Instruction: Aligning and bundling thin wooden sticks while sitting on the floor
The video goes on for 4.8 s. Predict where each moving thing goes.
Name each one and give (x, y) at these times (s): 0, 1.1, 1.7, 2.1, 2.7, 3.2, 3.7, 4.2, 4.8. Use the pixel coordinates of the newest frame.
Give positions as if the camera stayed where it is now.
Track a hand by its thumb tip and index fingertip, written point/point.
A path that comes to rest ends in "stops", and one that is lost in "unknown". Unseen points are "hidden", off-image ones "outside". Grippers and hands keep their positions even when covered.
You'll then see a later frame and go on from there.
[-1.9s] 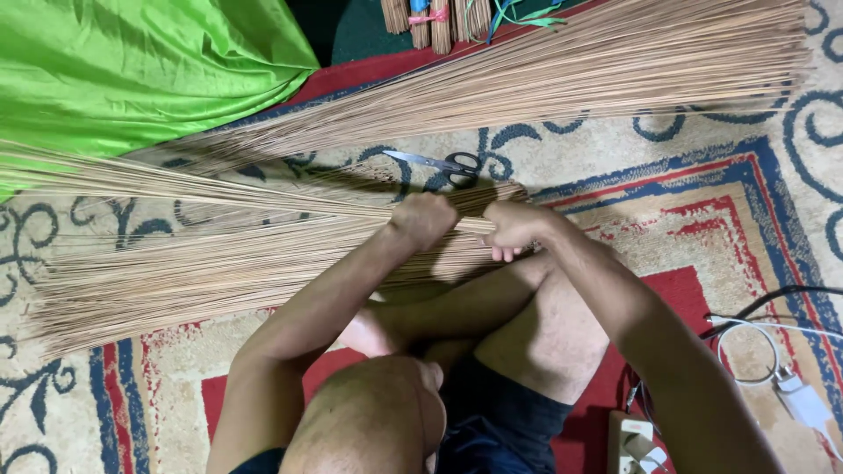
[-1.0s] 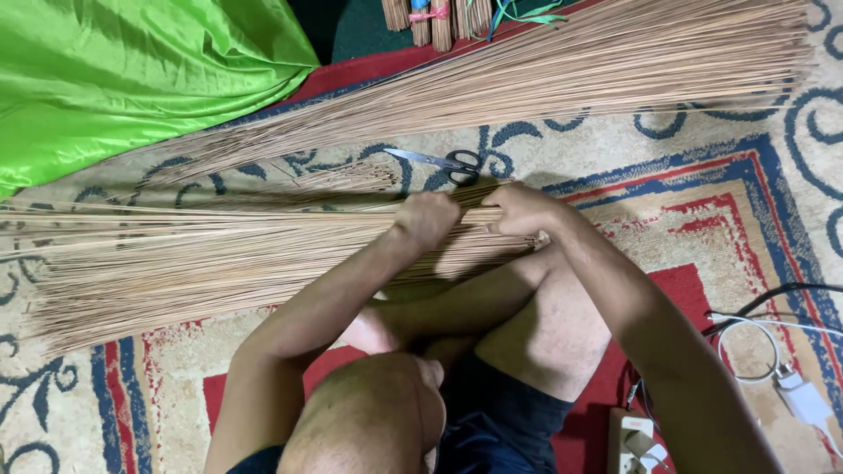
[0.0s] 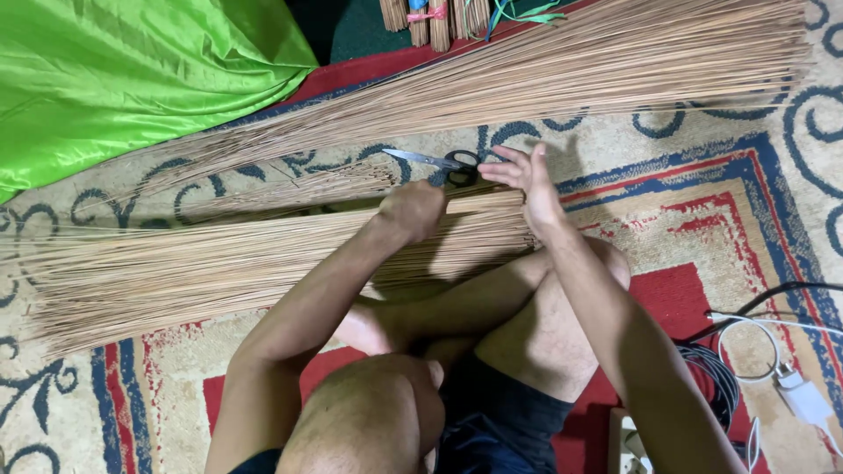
bundle of long thin sticks: (283, 229) (271, 246) (273, 245) (269, 245) (270, 247) (278, 238) (288, 279) (300, 290) (301, 289)
short wooden stick: hidden hidden hidden hidden hidden (467, 183) (464, 212) stops
left hand: (421, 226)/(423, 220) (408, 232)/(401, 222) (408, 232)/(400, 225) (406, 226)/(401, 219) (410, 221)/(405, 217) (438, 187)/(415, 191) (448, 220)/(423, 230) (459, 226)/(429, 231) (473, 236)/(440, 228)
right hand: (547, 145)/(494, 147) (508, 212)/(502, 202) (506, 213)/(504, 205) (506, 218)/(503, 212) (499, 224)/(493, 217) (502, 178)/(508, 169) (502, 193)/(522, 171) stops

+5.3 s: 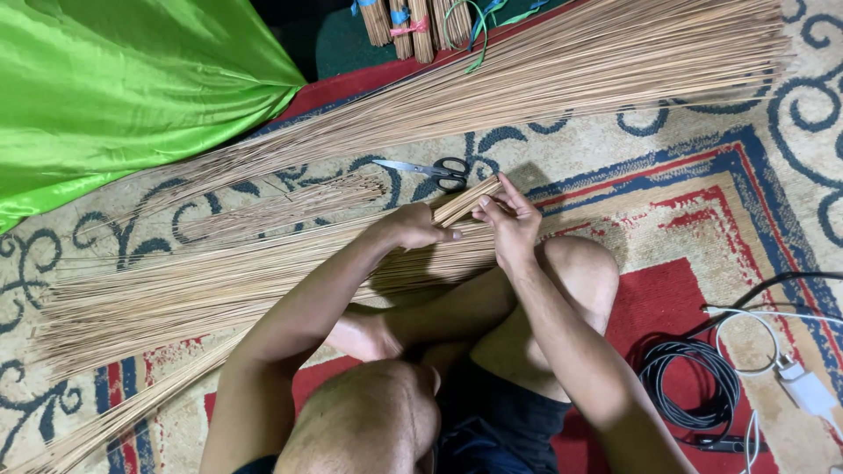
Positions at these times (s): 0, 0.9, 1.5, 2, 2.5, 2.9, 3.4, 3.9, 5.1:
bundle of long thin sticks: (296, 299) (293, 301) (277, 275) (281, 249) (284, 242) (284, 234) (286, 246) (280, 229) (279, 243)
left hand: (459, 244)/(430, 239) (445, 241)/(419, 243) (438, 229)/(413, 240) (424, 241)/(409, 240) (428, 244)/(417, 241) (418, 226)/(413, 234) (423, 231)/(421, 243) (419, 235)/(417, 245) (426, 249)/(414, 241)
right hand: (483, 199)/(503, 174) (471, 197)/(495, 174) (514, 171)/(510, 163) (570, 140)/(511, 138) (527, 156)/(474, 162) (561, 140)/(502, 140) (519, 158)/(457, 173) (468, 247)/(470, 255) (470, 238)/(479, 230)

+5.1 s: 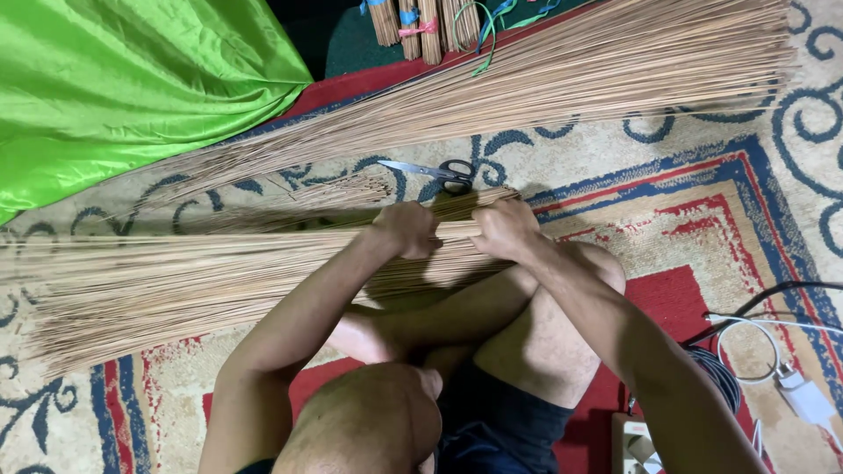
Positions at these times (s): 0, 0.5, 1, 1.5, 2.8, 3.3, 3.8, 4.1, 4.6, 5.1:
bundle of long thin sticks: (283, 244) (284, 239) (284, 246) (284, 251) (283, 240) (282, 259) (283, 251) (284, 255) (264, 265) (265, 265)
left hand: (431, 252)/(418, 244) (413, 237)/(414, 239) (423, 248)/(421, 246) (406, 246)/(408, 243) (418, 243)/(419, 249) (432, 252)/(418, 260) (414, 254)/(408, 249) (411, 252)/(412, 246) (391, 232)/(385, 229) (393, 234)/(386, 230)
right hand: (474, 242)/(484, 234) (476, 246)/(484, 241) (476, 235)/(478, 220) (558, 145)/(502, 149) (470, 258)/(486, 271) (479, 220)/(464, 211) (528, 154)/(480, 159) (520, 155)/(469, 163) (512, 198)/(507, 199) (508, 220)/(502, 222)

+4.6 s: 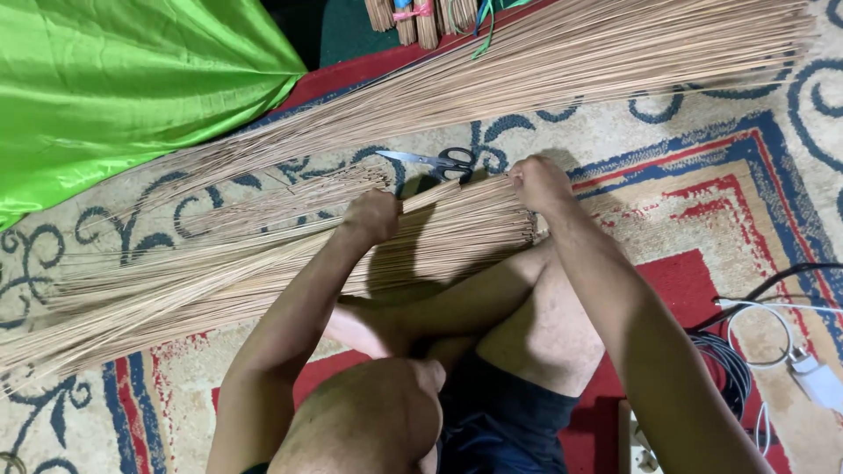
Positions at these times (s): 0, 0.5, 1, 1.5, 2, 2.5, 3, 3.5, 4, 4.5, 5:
bundle of long thin sticks: (263, 258) (264, 258) (265, 259) (265, 259) (267, 258) (266, 258) (273, 262) (283, 264) (295, 291) (309, 314) (314, 317)
short wooden stick: hidden hidden hidden hidden hidden hidden (460, 188) (462, 192) (437, 228) stops
left hand: (391, 222)/(385, 219) (392, 224)/(386, 220) (394, 227)/(387, 225) (395, 228)/(389, 225) (398, 231)/(390, 227) (397, 229)/(390, 224) (422, 208)/(408, 211) (440, 212)/(418, 223) (448, 204)/(422, 215) (474, 219)/(447, 233) (453, 236)/(431, 245)
right hand: (514, 184)/(508, 186) (510, 207)/(504, 209) (507, 212)/(504, 215) (513, 217)/(507, 216) (514, 226)/(506, 224) (513, 231)/(511, 226) (515, 174)/(511, 163) (523, 162)/(538, 140) (495, 181)/(509, 164) (491, 184)/(504, 172) (487, 187)/(501, 175)

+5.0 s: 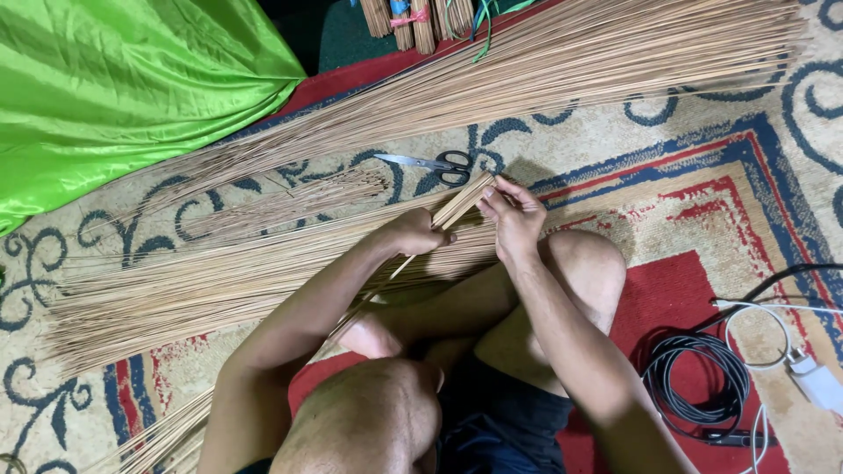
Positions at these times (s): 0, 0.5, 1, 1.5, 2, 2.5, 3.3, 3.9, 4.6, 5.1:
bundle of long thin sticks: (314, 319) (311, 316) (292, 273) (281, 263) (285, 244) (280, 236) (279, 242) (283, 242) (281, 234) (284, 242)
left hand: (452, 238)/(430, 247) (445, 240)/(434, 250) (457, 244)/(440, 250) (435, 250)/(423, 253) (426, 243)/(418, 241) (421, 231)/(415, 236) (423, 237)/(412, 238) (416, 231)/(414, 237) (415, 223)/(414, 223) (413, 228)/(415, 231)
right hand: (485, 189)/(498, 177) (487, 188)/(504, 173) (558, 140)/(494, 138) (594, 127)/(518, 118) (526, 146)/(466, 152) (467, 239)/(482, 242) (471, 237)/(478, 231) (475, 238)/(480, 231) (485, 215)/(483, 213) (518, 140)/(469, 156)

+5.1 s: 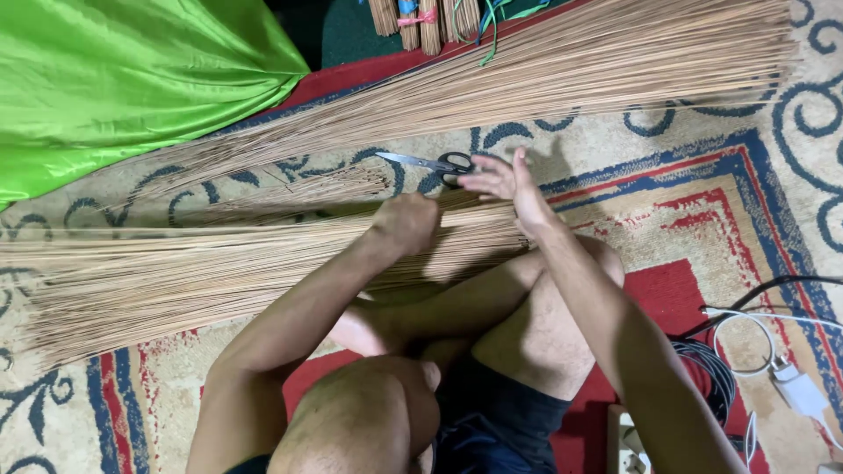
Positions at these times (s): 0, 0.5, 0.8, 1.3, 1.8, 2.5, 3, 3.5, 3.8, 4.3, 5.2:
bundle of long thin sticks: (283, 238) (277, 244) (269, 251) (267, 257) (270, 255) (285, 249) (295, 244) (296, 304) (300, 311) (300, 313) (310, 321)
left hand: (414, 229)/(416, 231) (404, 226)/(402, 228) (395, 225)/(391, 227) (394, 231)/(392, 231) (396, 229)/(390, 227) (425, 219)/(418, 214) (443, 228)/(429, 222) (451, 219)/(427, 236) (463, 229)/(435, 241) (463, 239)/(438, 240) (461, 242)/(442, 257)
right hand: (524, 145)/(473, 159) (533, 135)/(513, 140) (524, 195)/(520, 191) (502, 190)/(503, 188) (507, 198)/(505, 197) (511, 186)/(517, 175) (513, 180)/(525, 159) (495, 197)/(506, 183) (486, 199)/(498, 188) stops

